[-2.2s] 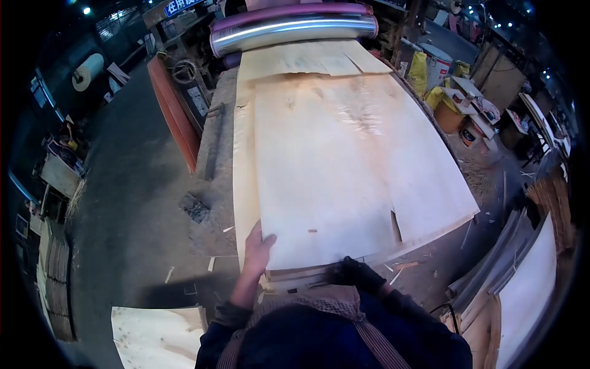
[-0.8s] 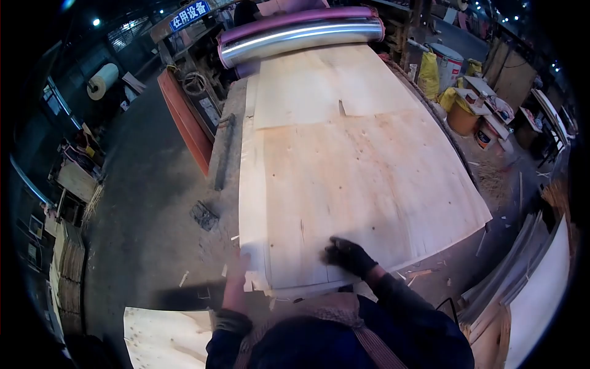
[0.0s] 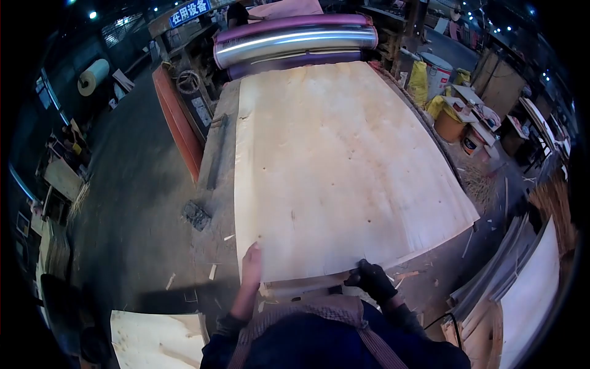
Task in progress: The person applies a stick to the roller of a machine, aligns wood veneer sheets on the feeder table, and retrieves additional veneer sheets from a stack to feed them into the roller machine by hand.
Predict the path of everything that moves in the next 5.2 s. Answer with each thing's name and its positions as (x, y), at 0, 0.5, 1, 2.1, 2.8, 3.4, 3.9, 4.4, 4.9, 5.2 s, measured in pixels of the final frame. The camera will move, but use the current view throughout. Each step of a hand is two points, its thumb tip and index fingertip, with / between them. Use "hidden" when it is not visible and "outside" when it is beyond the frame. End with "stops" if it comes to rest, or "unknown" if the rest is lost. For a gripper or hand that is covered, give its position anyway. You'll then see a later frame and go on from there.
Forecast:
tan veneer sheet with small specks: (341, 157) (349, 124) (323, 89) hidden hidden hidden hidden hidden hidden hidden
pale veneer sheet with a rippled patch: hidden (347, 245) (347, 245) (341, 143) (325, 148) (321, 148) (341, 157) stops
left hand: (258, 249)/(262, 243) (250, 209)/(247, 203) (247, 254)/(238, 250) (239, 232)/(235, 231) (250, 217)/(249, 205) outside unknown
right hand: (364, 262)/(357, 268) (344, 193)/(341, 198) (318, 232)/(310, 230) (336, 241)/(344, 234) (340, 276)/(346, 264) (347, 261)/(341, 267) (337, 260)/(330, 260) (357, 317)/(352, 311) (417, 364)/(413, 359) outside

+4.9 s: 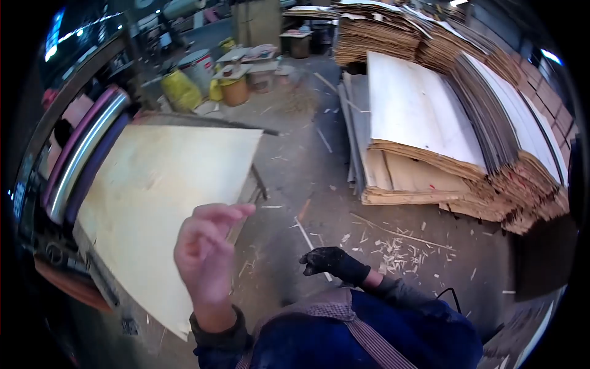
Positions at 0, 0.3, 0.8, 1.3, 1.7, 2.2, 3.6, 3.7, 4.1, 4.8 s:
bundle of veneer sheets with a long brown stripe: (512, 106) (512, 106) (512, 106) (512, 106) (512, 106) (544, 144) (550, 149) (552, 157) (553, 197) (542, 198)
left hand: (229, 241)/(225, 237) (366, 166)/(365, 162) (427, 159)/(425, 156) (523, 170)/(527, 156) (531, 159)/(533, 148) (529, 155)/(534, 147) (535, 163)/(538, 158) (536, 174)/(540, 169) (544, 232)/(548, 220) (521, 221)/(512, 207)
right hand: (315, 264)/(307, 264) (402, 229)/(398, 224) (453, 232)/(445, 230) (500, 266)/(496, 262) (518, 261)/(515, 257) (533, 218)/(529, 216) (546, 170)/(544, 166) (548, 180)/(545, 176) (549, 239)/(547, 236) (544, 256)/(539, 253)

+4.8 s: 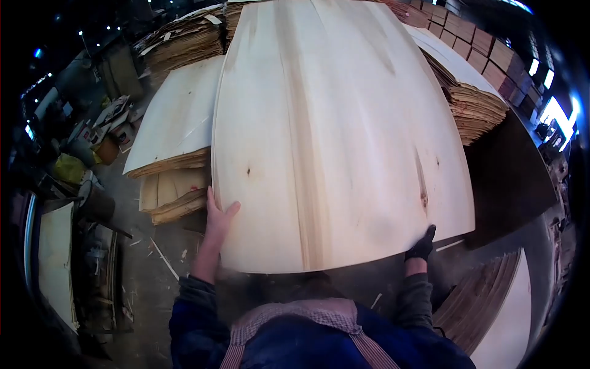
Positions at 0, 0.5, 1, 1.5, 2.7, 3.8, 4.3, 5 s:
bundle of veneer sheets with a long brown stripe: (336, 129) (326, 101) (309, 80) (260, 63) hidden (44, 255) (56, 251) (56, 251)
left hand: (237, 205)/(212, 189) (228, 148)/(221, 145) (234, 122)/(235, 119) (158, 151)/(160, 153) unknown

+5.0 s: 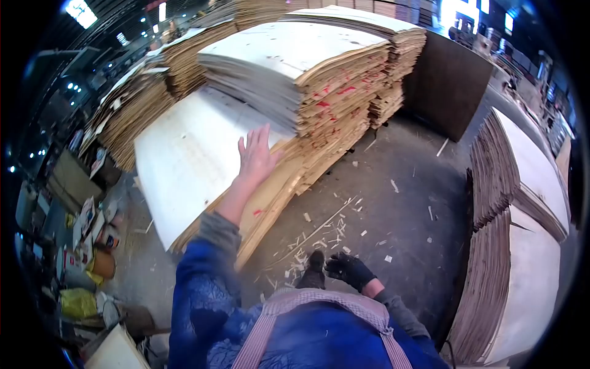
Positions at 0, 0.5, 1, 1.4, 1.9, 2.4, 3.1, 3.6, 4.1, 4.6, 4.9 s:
veneer sheets with scattered dark knots: (295, 44) (295, 44) (325, 26) (319, 32) (346, 49) (368, 90) (339, 89) (317, 72) (316, 61) (348, 74) (353, 128)
left hand: (277, 152)/(265, 125) (314, 81)/(313, 61) (304, 52)/(311, 42) (302, 67)/(306, 52) (344, 98)/(344, 82) (327, 142)/(316, 146) (317, 157)/(317, 157) (265, 105)/(265, 109) (290, 89)/(275, 89) (330, 110)/(300, 112) (359, 267)/(311, 283)
right hand: (340, 254)/(333, 257) (374, 168)/(367, 170) (347, 56)/(335, 59) (333, 53)/(328, 55) (371, 81)/(367, 81) (428, 148)/(421, 147) (421, 130)/(410, 133) unknown

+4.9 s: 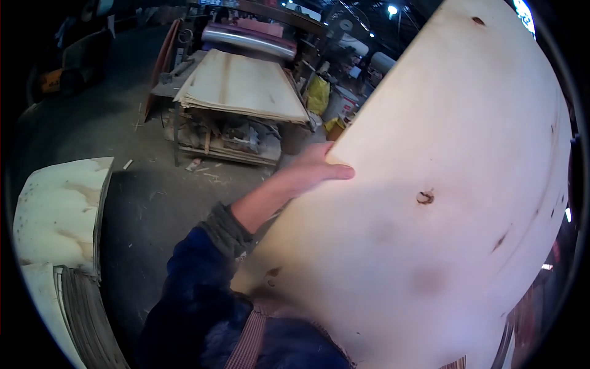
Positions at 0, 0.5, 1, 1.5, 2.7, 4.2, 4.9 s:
veneer sheets with scattered dark knots: (429, 208) (274, 66) (234, 60) (240, 55) (246, 47) (247, 45) (246, 37)
left hand: (352, 175)/(353, 158) (213, 69)/(217, 66) (203, 57)/(202, 58) (172, 98)/(170, 97) (192, 82)/(188, 87) (186, 86)/(182, 85) (181, 89)/(180, 89)

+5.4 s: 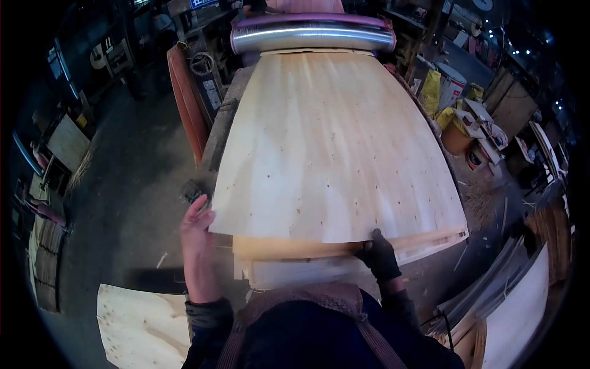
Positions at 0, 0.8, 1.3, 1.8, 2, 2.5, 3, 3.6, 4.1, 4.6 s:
streaked veneer sheet with tiny knots: (332, 143) (330, 78) hidden hidden hidden hidden hidden hidden hidden hidden
yellowish veneer sheet with a knot cluster: (304, 249) (304, 249) (324, 144) (356, 107) (351, 92) (337, 56) (337, 56) hidden hidden hidden
pale veneer sheet with a knot cluster: hidden hidden hidden (386, 184) (386, 184) (346, 156) (348, 145) (349, 97) (328, 65) hidden
pale veneer sheet with large knot holes: hidden hidden hidden hidden hidden hidden hidden (353, 204) (339, 163) (339, 147)
left hand: (213, 214)/(207, 197) (245, 237)/(236, 232) (213, 220)/(212, 206) (258, 239)/(248, 230) (248, 240)/(235, 231) (229, 235)/(230, 221) (217, 229)/(213, 210) (257, 240)/(240, 231) (235, 237)/(236, 224) (220, 231)/(216, 216)
right hand: (366, 238)/(364, 240) (334, 203)/(326, 199) (352, 249)/(356, 252) (360, 178)/(356, 185) (351, 163)/(345, 164) (342, 245)/(330, 245) (361, 244)/(361, 247) (351, 165)/(346, 164) (333, 258)/(327, 254) (365, 238)/(354, 246)

